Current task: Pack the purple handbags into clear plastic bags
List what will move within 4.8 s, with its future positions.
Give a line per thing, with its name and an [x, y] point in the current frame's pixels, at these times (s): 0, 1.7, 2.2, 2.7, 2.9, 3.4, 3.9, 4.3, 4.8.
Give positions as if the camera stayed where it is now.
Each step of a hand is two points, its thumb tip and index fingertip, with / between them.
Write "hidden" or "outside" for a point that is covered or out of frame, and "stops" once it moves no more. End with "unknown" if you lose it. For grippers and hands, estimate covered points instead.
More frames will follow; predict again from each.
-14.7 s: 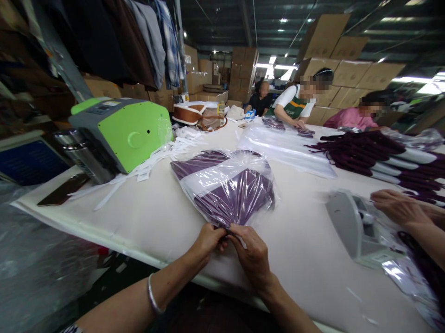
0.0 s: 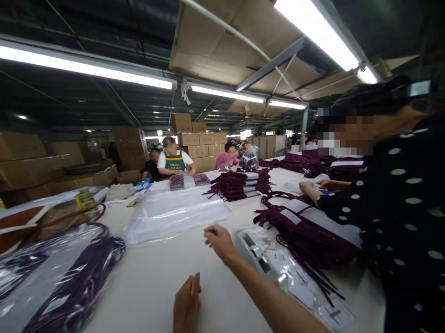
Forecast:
purple handbag with white paper band: [241, 175] [235, 176] [228, 153] [191, 216] outside outside outside outside outside
right hand: [206, 235]/[204, 232] [237, 174]/[237, 173] [223, 142]/[222, 141] [217, 186]/[218, 187] outside outside outside outside outside

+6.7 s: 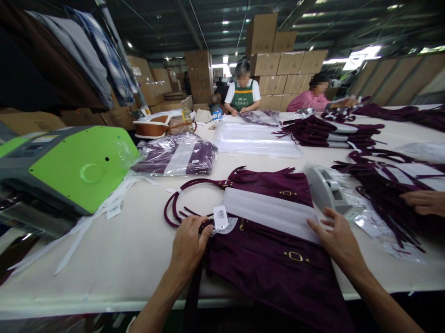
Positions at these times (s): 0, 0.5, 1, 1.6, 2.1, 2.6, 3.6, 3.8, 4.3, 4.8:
purple handbag with white paper band: [271, 228] [267, 223] [267, 223] [267, 223] [267, 223] [267, 223] [270, 215] [267, 221] [262, 217] [251, 222]
left hand: [210, 225]/[210, 219] [217, 216]/[214, 218] [212, 214]/[210, 218] [242, 250]/[243, 254] [237, 245]/[244, 233] [243, 250]/[245, 247] [184, 210]/[190, 205] [189, 213]/[192, 215] unknown
right hand: [309, 218]/[323, 209] [234, 243]/[222, 236] [261, 234]/[251, 236] [269, 245]/[265, 248] [254, 260]/[249, 247] [272, 234]/[269, 234] [318, 240]/[316, 249] unknown

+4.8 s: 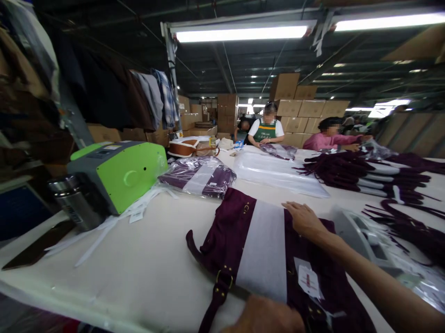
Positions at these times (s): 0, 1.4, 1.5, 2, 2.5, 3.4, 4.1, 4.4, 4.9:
purple handbag with white paper band: [271, 259] [266, 257] [264, 257] [268, 247] [268, 238] [268, 231] [268, 236] [266, 251] [266, 249]
left hand: outside/[295, 329] [227, 204]/[226, 210] [225, 205]/[223, 209] [224, 196]/[224, 201] [229, 197]/[223, 200] [227, 195]/[223, 203] [227, 196]/[222, 202] [231, 195]/[226, 195] [238, 206]/[238, 201]
right hand: [296, 217]/[283, 205] [305, 244]/[303, 232] [304, 243]/[303, 232] [325, 225]/[324, 231] [321, 226]/[324, 231] [322, 223]/[330, 228] [316, 223]/[323, 229] [317, 222]/[324, 218] [298, 210]/[303, 208]

